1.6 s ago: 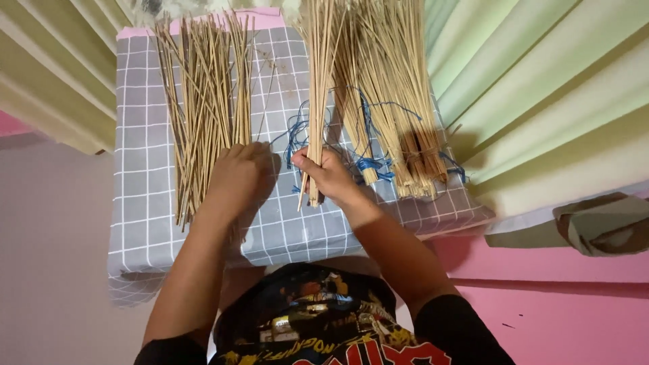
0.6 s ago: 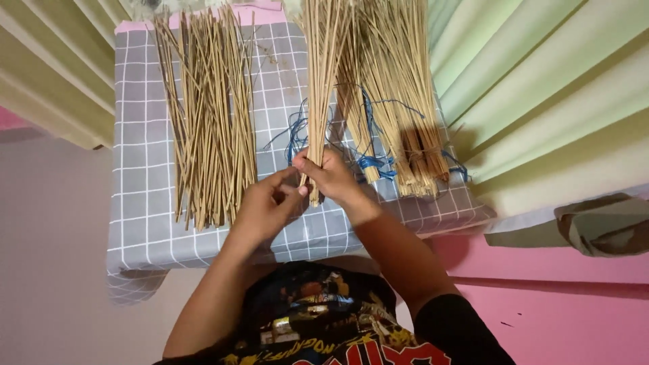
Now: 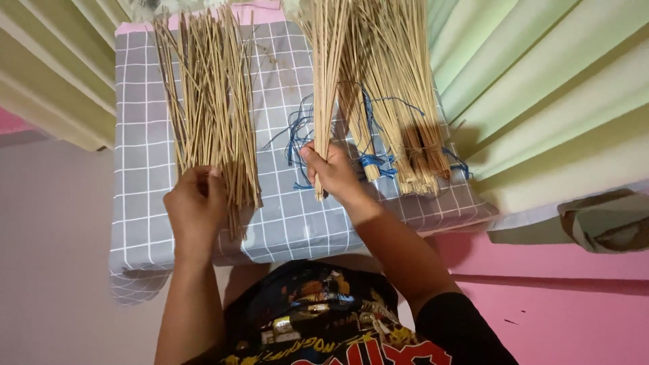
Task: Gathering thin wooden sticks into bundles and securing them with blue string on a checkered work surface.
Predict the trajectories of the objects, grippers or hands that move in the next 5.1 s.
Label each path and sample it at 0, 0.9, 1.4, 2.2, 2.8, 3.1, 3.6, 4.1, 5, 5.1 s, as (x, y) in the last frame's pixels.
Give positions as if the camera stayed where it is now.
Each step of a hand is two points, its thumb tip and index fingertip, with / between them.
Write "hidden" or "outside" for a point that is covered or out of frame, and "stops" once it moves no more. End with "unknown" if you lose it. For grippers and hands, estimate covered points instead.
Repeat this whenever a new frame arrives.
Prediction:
left hand: (213, 174)/(214, 172) (308, 196)/(305, 187) (271, 183)/(274, 181) (298, 190)/(291, 185) (217, 169)/(217, 169) (241, 169)/(239, 168) (279, 182)/(288, 180) (181, 175)/(179, 175) (248, 178)/(254, 177) (225, 173)/(229, 172)
right hand: (305, 148)/(304, 155) (299, 151)/(294, 163) (299, 153)/(295, 159) (295, 156)/(300, 163) (321, 137)/(308, 140) (305, 145)/(305, 153) (306, 146)/(306, 152) (308, 143)/(304, 139) (312, 144)/(306, 144) (316, 140)/(307, 144)

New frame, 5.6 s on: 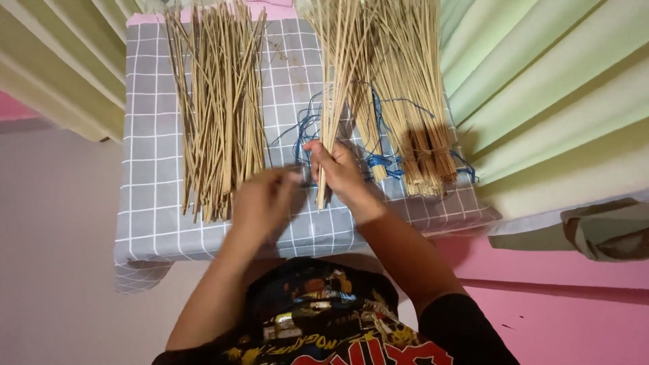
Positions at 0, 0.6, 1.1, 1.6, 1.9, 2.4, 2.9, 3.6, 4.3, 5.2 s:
bunch of untied thin wooden sticks: (334, 93) (330, 91) (335, 88) (327, 86) (331, 87) (329, 94) (324, 99) (323, 105) (312, 108) (312, 111)
left hand: (301, 177)/(296, 180) (303, 189)/(308, 188) (213, 165)/(206, 168) (294, 179)/(300, 179) (216, 151)/(215, 152) (210, 156)/(210, 158) (319, 183)/(322, 185) (198, 160)/(197, 160) (304, 186)/(303, 183) (301, 178)/(296, 177)
right hand: (316, 142)/(306, 147) (313, 147)/(305, 148) (317, 143)/(308, 142) (315, 143)/(304, 147) (332, 133)/(321, 133) (325, 135)/(316, 137) (314, 143)/(310, 141) (320, 137)/(310, 138) (314, 147)/(307, 149) (317, 144)/(315, 140)

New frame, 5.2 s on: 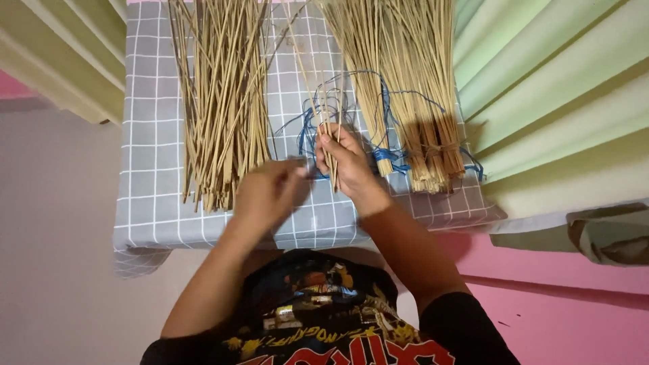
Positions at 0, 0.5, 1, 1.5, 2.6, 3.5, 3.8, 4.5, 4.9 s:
bunch of untied thin wooden sticks: (319, 101) (343, 103) (339, 98) (332, 104) (313, 116) hidden hidden hidden hidden
left hand: (306, 172)/(301, 169) (281, 167)/(283, 173) (232, 157)/(223, 167) (316, 181)/(317, 169) (252, 179)/(250, 176) (137, 122)/(152, 122) (180, 141)/(178, 141) (180, 125)/(187, 113) (173, 118)/(181, 141)
right hand: (323, 136)/(322, 132) (337, 126)/(326, 124) (332, 131)/(321, 129) (322, 141)/(313, 138) (304, 151)/(287, 151) (308, 142)/(298, 125) (287, 109)/(288, 97) (308, 138)/(307, 114) (378, 155)/(388, 133)

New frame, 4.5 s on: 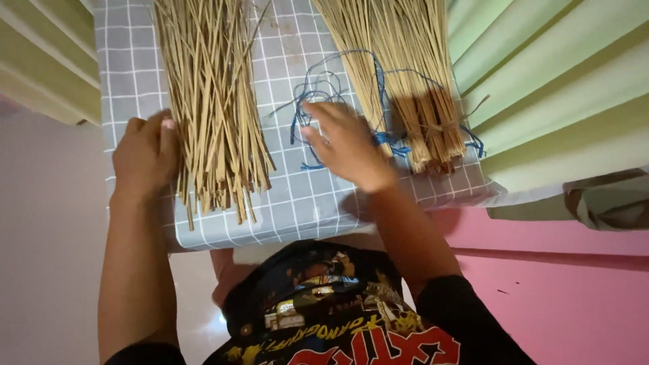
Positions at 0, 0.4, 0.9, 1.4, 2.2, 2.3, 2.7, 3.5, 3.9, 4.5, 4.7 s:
stick bundle tied with blue string: (359, 69) (359, 69) (361, 67) (369, 62) (362, 63) (370, 61) (447, 42) (488, 8) (376, 14) (376, 27) (401, 23)
left hand: (166, 124)/(172, 110) (158, 118)/(169, 141) (159, 122)/(172, 126) (160, 121)/(160, 154) (161, 121)/(167, 152) (161, 122)/(180, 133) (161, 125)/(165, 154) (158, 124)/(166, 148) (149, 128)/(150, 129) (388, 135)/(392, 112) (354, 124)/(344, 134)
right hand: (305, 129)/(301, 103) (379, 141)/(389, 117) (372, 150)/(386, 136) (414, 151)/(410, 120) (417, 147)/(421, 121) (441, 137)/(440, 114) (519, 107)/(523, 102) (501, 43)/(490, 15) (438, 75)/(405, 91) (426, 88)/(399, 73) (459, 77)/(429, 60)

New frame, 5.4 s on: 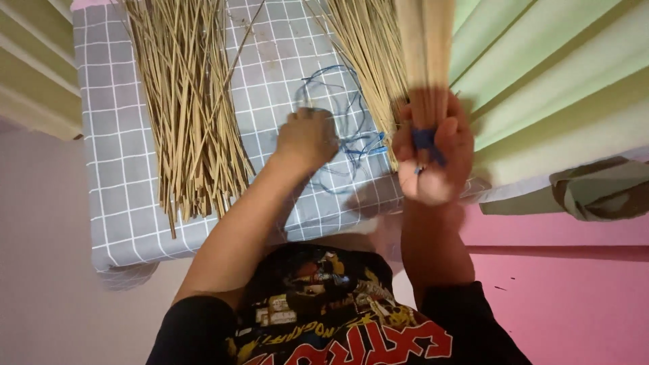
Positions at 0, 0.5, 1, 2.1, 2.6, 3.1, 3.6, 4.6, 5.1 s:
stick bundle tied with blue string: (426, 56) (405, 65) (412, 75) (409, 127) (385, 124) (356, 133) (320, 128) (355, 122) (329, 138)
tangle of loose blue string: (335, 124) (344, 128) (333, 146) (294, 162) (130, 136) (141, 153) (145, 151) (151, 161) (186, 170)
left hand: (333, 143)/(325, 122) (369, 171)/(362, 129) (332, 169)/(340, 164) (310, 156)/(303, 152) (84, 111)/(104, 142) (114, 138)/(123, 166) (118, 133)/(125, 164) (127, 144)/(131, 174) (171, 157)/(169, 178)
right hand: (454, 120)/(433, 88) (436, 132)/(422, 99) (413, 160)/(403, 131) (424, 235)/(434, 217) (420, 246)/(431, 212) (400, 252)/(403, 216) (371, 257)/(370, 212) (407, 230)/(422, 185) (431, 223)/(418, 195)

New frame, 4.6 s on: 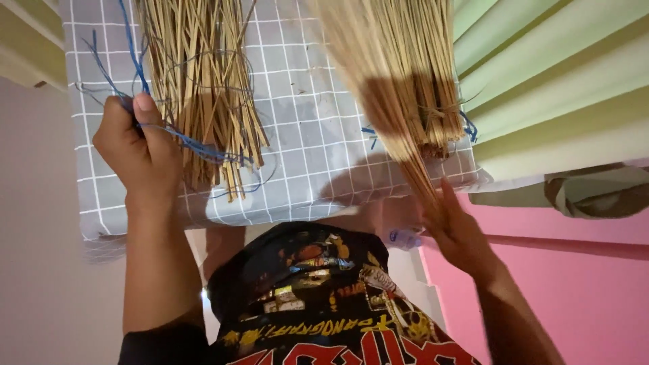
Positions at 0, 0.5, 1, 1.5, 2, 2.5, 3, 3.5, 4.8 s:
stick bundle tied with blue string: (380, 101) (344, 115) (334, 122) (388, 80) (463, 63) (465, 71) hidden hidden (488, 14)
tangle of loose blue string: (162, 122) (193, 135) (185, 137) (186, 124) (179, 126) (180, 127) (181, 128) (168, 127) (94, 114)
left hand: (137, 99)/(137, 136) (178, 119)/(172, 143) (178, 118)/(172, 141) (173, 118)/(171, 143) (158, 124)/(156, 140) (160, 124)/(157, 137) (166, 126)/(161, 134) (141, 118)/(142, 141) (64, 101)/(100, 125)
right hand: (423, 218)/(441, 174) (440, 212)/(430, 183) (438, 227)/(433, 191) (450, 203)/(453, 162) (541, 153)/(553, 118) (542, 153)/(552, 146) unknown

